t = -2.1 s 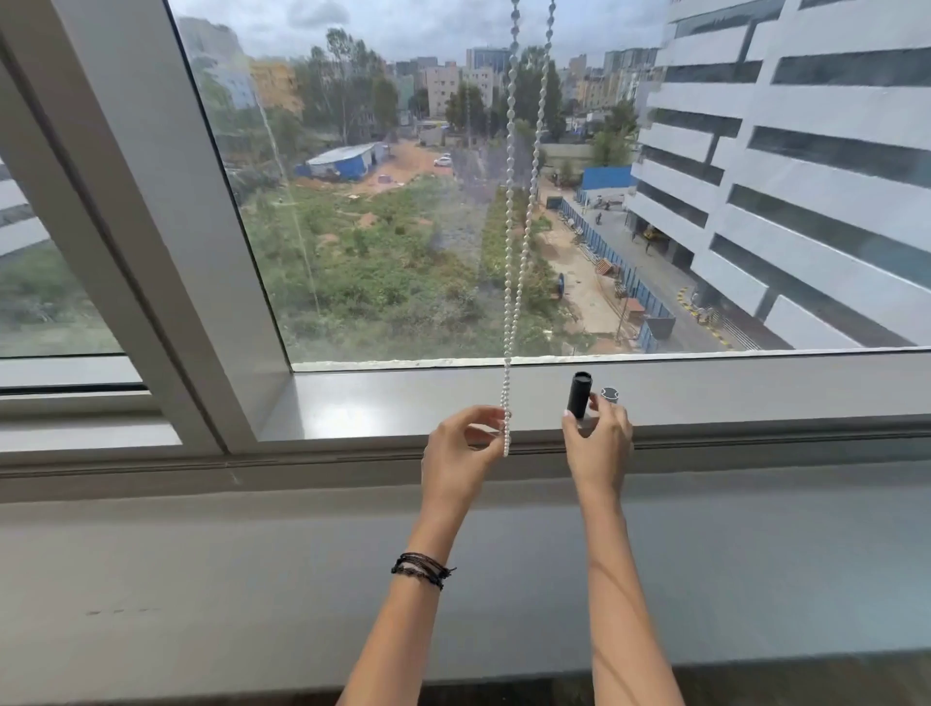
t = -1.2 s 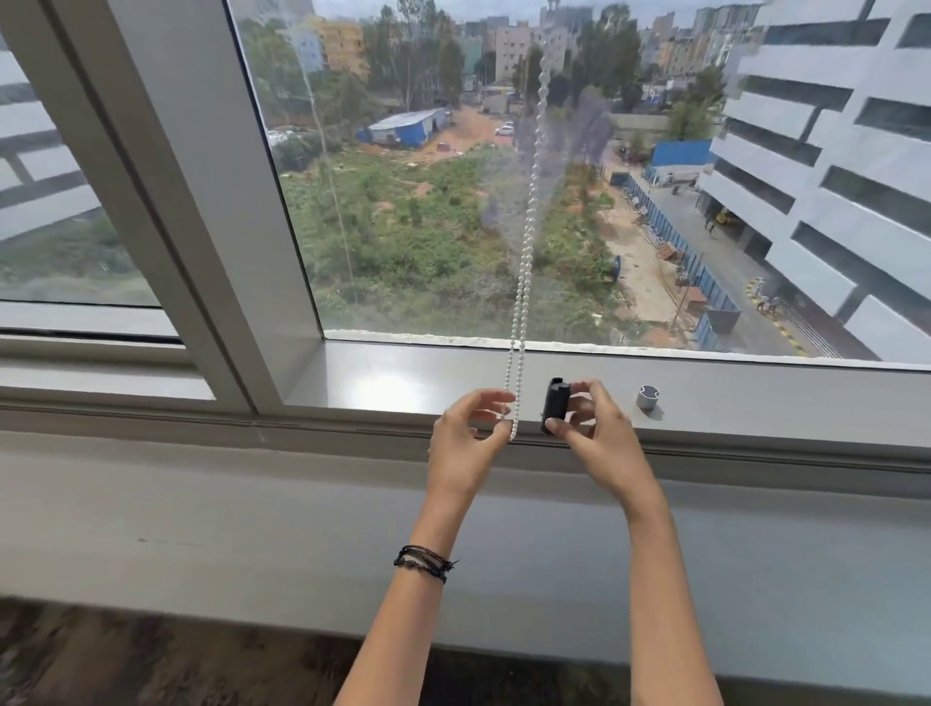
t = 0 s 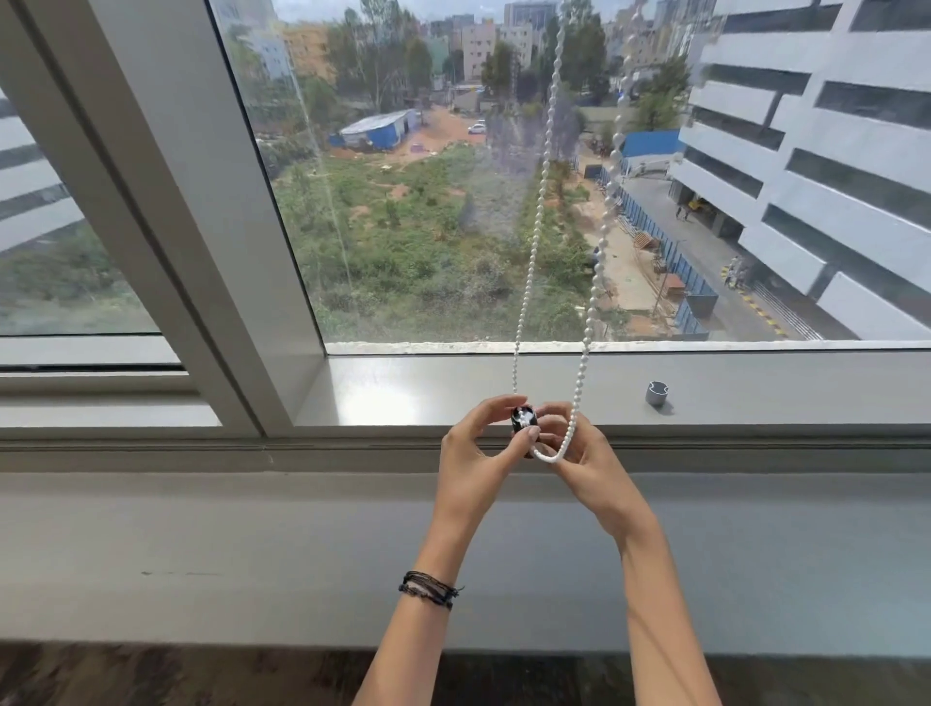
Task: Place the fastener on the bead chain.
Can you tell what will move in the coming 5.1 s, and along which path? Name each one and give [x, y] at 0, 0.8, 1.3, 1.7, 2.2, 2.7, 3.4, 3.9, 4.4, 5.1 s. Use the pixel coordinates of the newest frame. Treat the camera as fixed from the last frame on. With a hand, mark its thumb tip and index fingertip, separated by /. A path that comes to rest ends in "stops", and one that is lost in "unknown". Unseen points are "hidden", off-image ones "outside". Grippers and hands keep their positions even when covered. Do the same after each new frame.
white bead chain: [534, 255] [545, 261] [560, 256] [580, 253] [542, 256] [547, 252] [525, 258] [537, 259] [530, 257] [526, 256]
black cylindrical fastener body: [524, 426] [530, 431] [544, 422] [557, 418] [542, 418] [536, 419] [521, 424] stops
silver fastener cap: [656, 393] [656, 393] [656, 393] [656, 393] [656, 393] [651, 381] [543, 395] [532, 406] stops
left hand: [536, 428]/[530, 400] [544, 436]/[533, 399] [554, 431]/[549, 386] [568, 429]/[560, 380] [565, 428]/[549, 386] [550, 433]/[540, 390] [547, 433]/[532, 388] [533, 440]/[525, 391] [521, 439]/[521, 388] [526, 441]/[532, 395]
right hand: [527, 443]/[529, 419] [533, 452]/[543, 441] [543, 441]/[560, 437] [555, 435]/[567, 434] [610, 401]/[607, 384] [644, 391]/[640, 366] [541, 409]/[526, 373] [537, 413]/[518, 393] [534, 415]/[524, 394] [536, 411]/[535, 397]

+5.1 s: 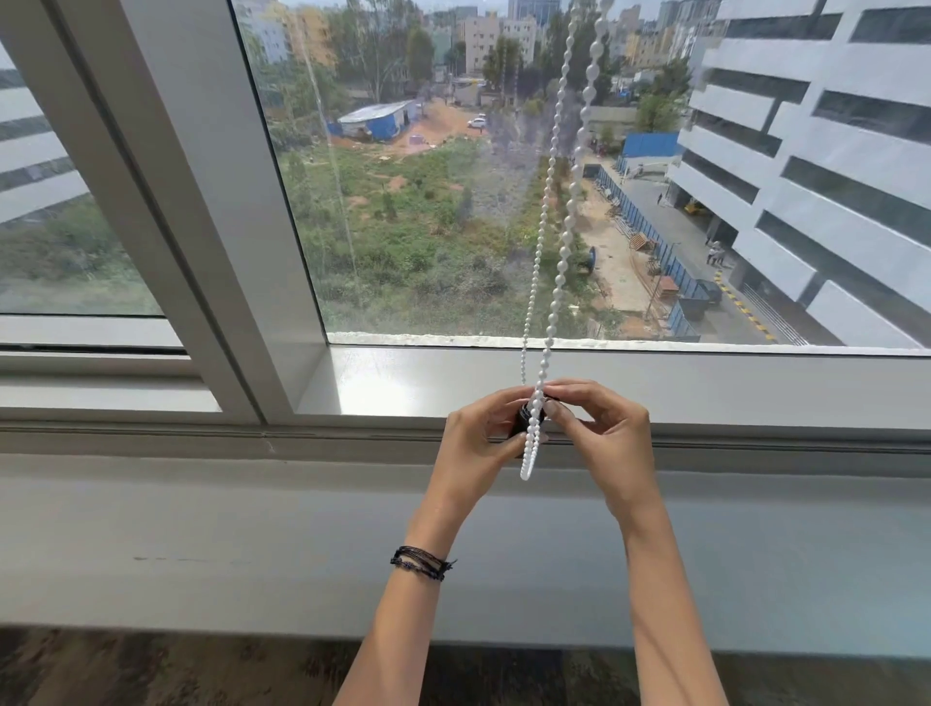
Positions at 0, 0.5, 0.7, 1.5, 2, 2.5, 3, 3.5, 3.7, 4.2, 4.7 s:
white bead chain: [538, 250] [550, 253] [548, 253] [556, 253] [553, 253] [545, 256] [550, 254] [567, 254] [565, 253] [568, 258] [569, 260]
black cylindrical fastener body: [524, 421] [528, 427] [528, 428] [520, 440] [520, 446] [516, 448] [520, 454] [526, 470] stops
silver fastener cap: [537, 403] [535, 405] [536, 405] [527, 410] [528, 415] [523, 419] [525, 425] [529, 441] [527, 443] stops
left hand: [532, 436]/[540, 391] [538, 439]/[544, 393] [536, 441]/[542, 395] [534, 437]/[530, 383] [534, 445]/[515, 380] [526, 445]/[513, 380] [533, 453]/[512, 383] [540, 468]/[534, 408] [537, 463]/[536, 426] [527, 451]/[526, 424] [527, 453]/[528, 434]
right hand: [543, 406]/[543, 392] [544, 409]/[547, 394] [542, 414]/[543, 398] [536, 421]/[532, 404] [537, 421]/[533, 405] [531, 426]/[525, 413] [533, 431]/[527, 420] [529, 444]/[531, 432] [530, 446]/[532, 437] [541, 441]/[537, 431] [542, 445]/[537, 439]

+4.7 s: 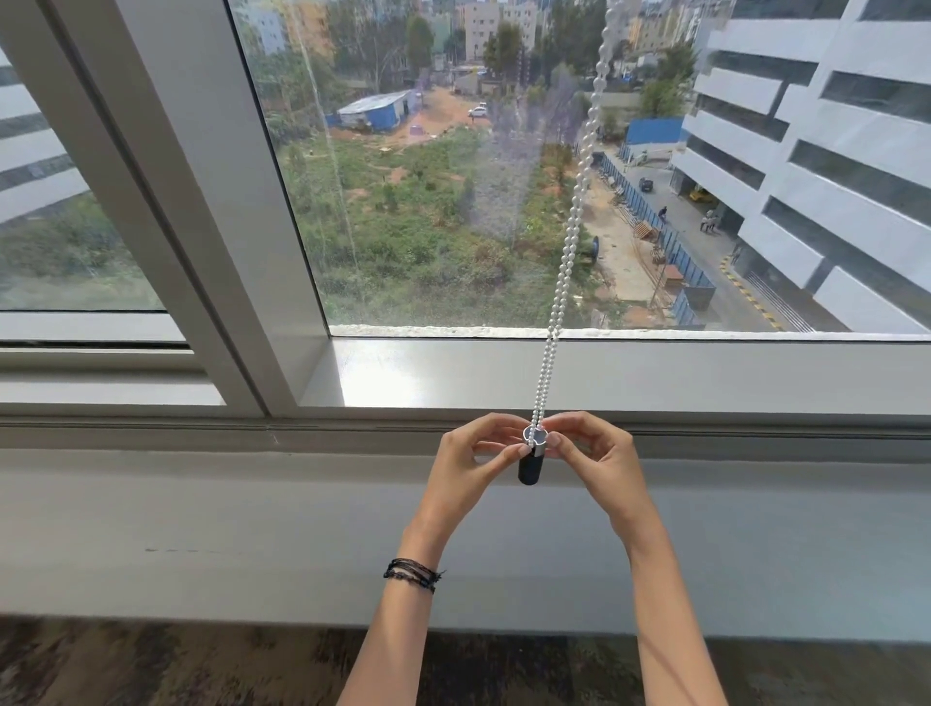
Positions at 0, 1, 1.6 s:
left hand: [530, 442]/[530, 423] [527, 441]/[527, 426] [510, 432]/[517, 427]
right hand: [545, 434]/[540, 428] [546, 429]/[541, 425] [572, 417]/[557, 414]

